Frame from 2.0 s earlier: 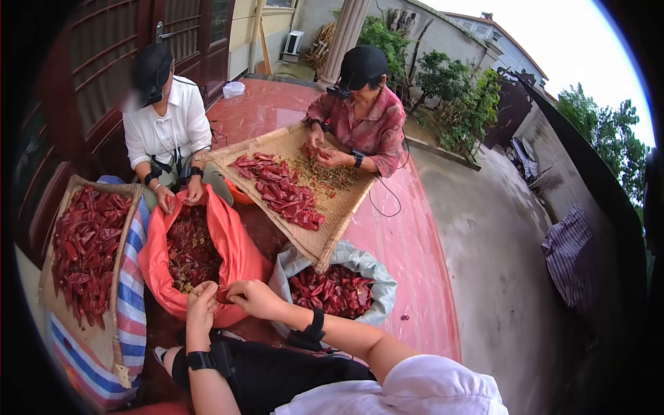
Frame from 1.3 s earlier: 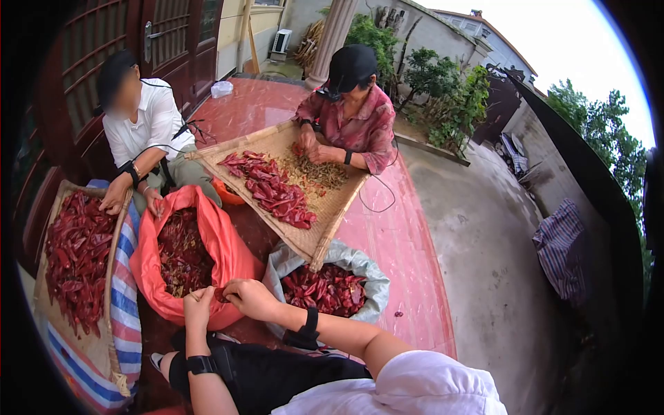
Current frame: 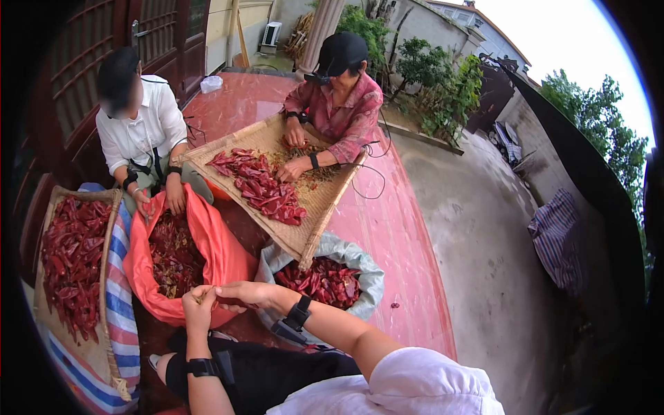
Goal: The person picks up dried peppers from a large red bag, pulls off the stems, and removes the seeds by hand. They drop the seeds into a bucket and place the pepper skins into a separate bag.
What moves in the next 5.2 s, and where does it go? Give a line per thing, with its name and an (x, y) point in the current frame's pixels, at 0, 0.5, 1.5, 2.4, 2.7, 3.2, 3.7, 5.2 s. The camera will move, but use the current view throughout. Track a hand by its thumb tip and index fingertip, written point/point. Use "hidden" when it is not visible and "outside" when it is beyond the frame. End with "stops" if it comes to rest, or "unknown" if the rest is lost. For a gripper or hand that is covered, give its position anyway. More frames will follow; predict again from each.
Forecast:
dried red pepper: (227, 302) (236, 301) (296, 299) hidden hidden hidden hidden hidden
bunch of pepper stems: (199, 297) (197, 286) (196, 287) (200, 284) (199, 286) (189, 295) (170, 295) (169, 292)
left hand: (215, 289)/(216, 293) (191, 283)/(195, 285) (191, 284)/(194, 285) (196, 282)/(201, 281) (196, 285)/(201, 283) (187, 286)/(190, 290) (163, 285)/(167, 289) (162, 283)/(164, 282)
right hand: (216, 289)/(220, 306) (230, 288)/(230, 300) (294, 286)/(292, 296) (329, 268)/(336, 267) (297, 286)/(295, 282) (280, 293)/(278, 292) (205, 279)/(202, 276) (188, 273)/(190, 272)

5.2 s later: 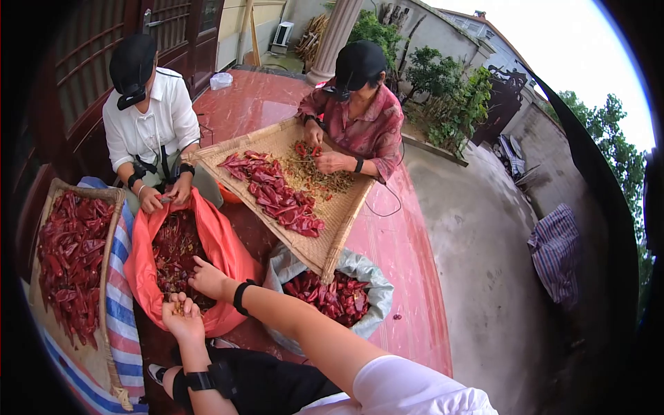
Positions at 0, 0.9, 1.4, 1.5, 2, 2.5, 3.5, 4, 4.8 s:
dried red pepper: hidden (215, 295) (233, 307) (231, 309) (226, 312) (231, 324) (225, 318) (276, 312) hidden
bunch of pepper stems: (178, 308) (197, 313) (196, 314) (196, 314) (195, 315) (199, 316) (213, 310) (203, 314) (209, 317)
left hand: (171, 299)/(173, 297) (196, 305)/(192, 302) (212, 308)/(215, 303) (210, 308)/(213, 301) (215, 308)/(218, 307) (216, 308)/(219, 311) (208, 306)/(210, 308) (197, 300)/(203, 305) (205, 304)/(209, 305)
right hand: (197, 284)/(199, 284) (224, 297)/(216, 290) (240, 307)/(232, 301) (239, 309)/(231, 303) (234, 308)/(229, 304) (224, 309)/(224, 324) (224, 312)/(218, 313) (274, 312)/(274, 313) (390, 271)/(411, 255)

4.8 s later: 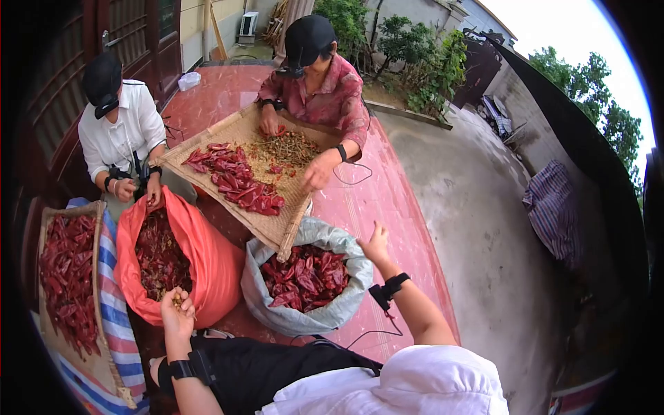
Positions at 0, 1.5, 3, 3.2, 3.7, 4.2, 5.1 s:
dried red pepper: hidden hidden (166, 284) (171, 284) (170, 289) (179, 288) (188, 299)
bunch of pepper stems: (177, 302) (146, 294) (149, 291) (153, 290) (154, 298) (159, 295) (176, 313)
left hand: (172, 289)/(176, 290) (146, 278)/(145, 280) (155, 282)/(156, 276) (158, 281)/(159, 278) (156, 283)/(158, 279) (167, 286)/(168, 282) (176, 295)/(178, 297)
right hand: (357, 240)/(377, 221) (178, 266)/(171, 261) (162, 277)/(164, 281) (167, 275)/(170, 280) (170, 284)/(167, 280) (175, 290)/(173, 280) (190, 298)/(186, 298)

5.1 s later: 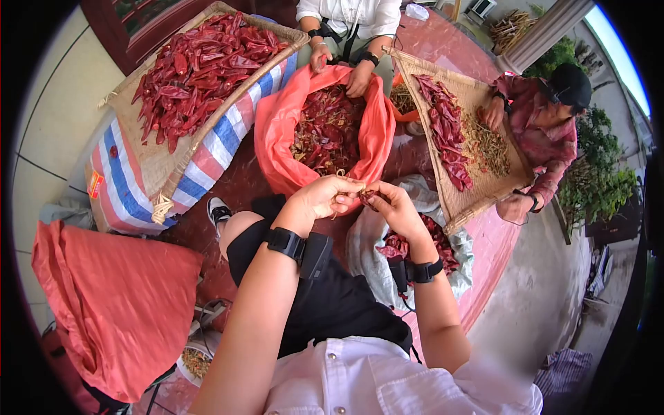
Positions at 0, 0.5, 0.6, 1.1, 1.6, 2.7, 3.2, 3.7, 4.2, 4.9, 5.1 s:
dried red pepper: (367, 197) (377, 209) (376, 207) (370, 202) (393, 234) hidden hidden hidden hidden hidden hidden
bunch of pepper stems: (338, 196) (346, 196) (345, 194) (339, 187) (333, 177) (332, 163) (325, 170) (296, 153) (299, 141) (318, 155) (321, 160)
left hand: (359, 182)/(359, 186) (369, 196)/(369, 199) (368, 196)/(368, 199) (362, 187)/(361, 188) (341, 157)/(344, 161) (332, 148)/(335, 152) (329, 151)/(331, 156) (284, 132)/(291, 140) (291, 124)/(295, 123) (319, 136)/(321, 133) (329, 139)/(338, 142)
right hand: (371, 197)/(365, 193) (376, 220)/(372, 209) (367, 216)/(369, 201) (365, 199)/(369, 199) (392, 232)/(394, 227) (371, 265)/(370, 265) (395, 248)/(385, 251) (366, 195)/(369, 196) (347, 158)/(348, 157) (341, 141)/(338, 140) (350, 147)/(347, 151)

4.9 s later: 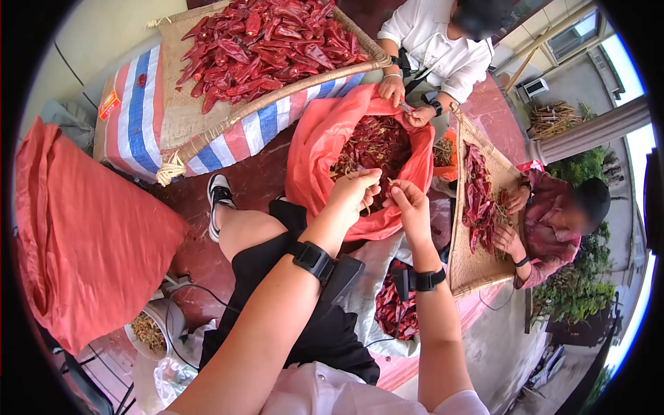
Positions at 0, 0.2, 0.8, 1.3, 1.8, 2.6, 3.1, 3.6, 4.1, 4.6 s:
dried red pepper: (391, 191) (400, 205) (395, 230) (389, 232) (392, 263) (406, 268) hidden hidden hidden hidden
bunch of pepper stems: (367, 193) (372, 202) (369, 208) (366, 213) (362, 206) (372, 225) (367, 204) (353, 162) stops
left hand: (377, 176)/(379, 172) (391, 186)/(395, 191) (390, 211)/(392, 219) (390, 209)/(396, 215) (366, 185)/(369, 192) (389, 211)/(388, 212) (378, 186)/(379, 190) (355, 140)/(357, 146) (350, 139)/(351, 147) (349, 142)/(349, 148)
right hand: (394, 189)/(390, 185) (403, 201)/(397, 202) (398, 227)/(394, 231) (403, 225)/(395, 231) (400, 262)/(392, 265) (412, 265)/(405, 263) (407, 282)/(410, 276) (374, 191)/(370, 186) (358, 193)/(355, 190) (345, 186)/(343, 178)

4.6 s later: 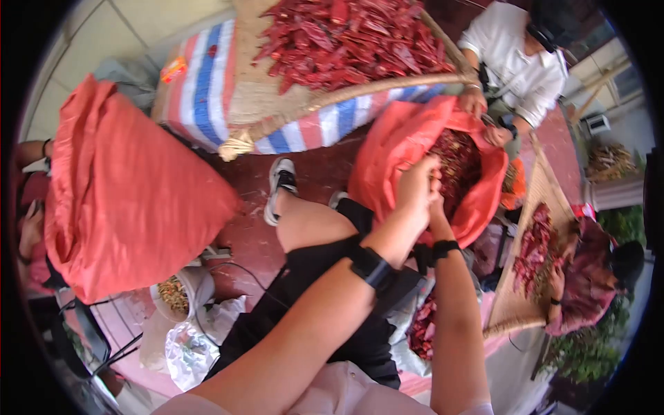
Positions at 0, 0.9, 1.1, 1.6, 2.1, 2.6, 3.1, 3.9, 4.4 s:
dried red pepper: hidden (451, 205) (461, 213) (458, 228) (473, 225) (464, 236) (464, 245) (465, 230) (468, 237)
bunch of pepper stems: (432, 179) (425, 191) (428, 204) (439, 198) (442, 209) (451, 208) (458, 211) (445, 201) (450, 230)
left hand: (435, 157)/(434, 163) (433, 168)/(430, 174) (444, 181)/(441, 185) (464, 205)/(463, 201) (464, 218)/(454, 223) (469, 216)/(471, 210) (475, 215)/(470, 218) (468, 199)/(457, 216) (465, 222)/(461, 238)
right hand: (412, 196)/(411, 187) (450, 211)/(453, 210) (462, 213)/(470, 203) (463, 222)/(461, 211) (482, 220)/(482, 211) (469, 229)/(465, 219) (480, 224)/(466, 216) (476, 223)/(474, 222) (476, 235)/(478, 228)

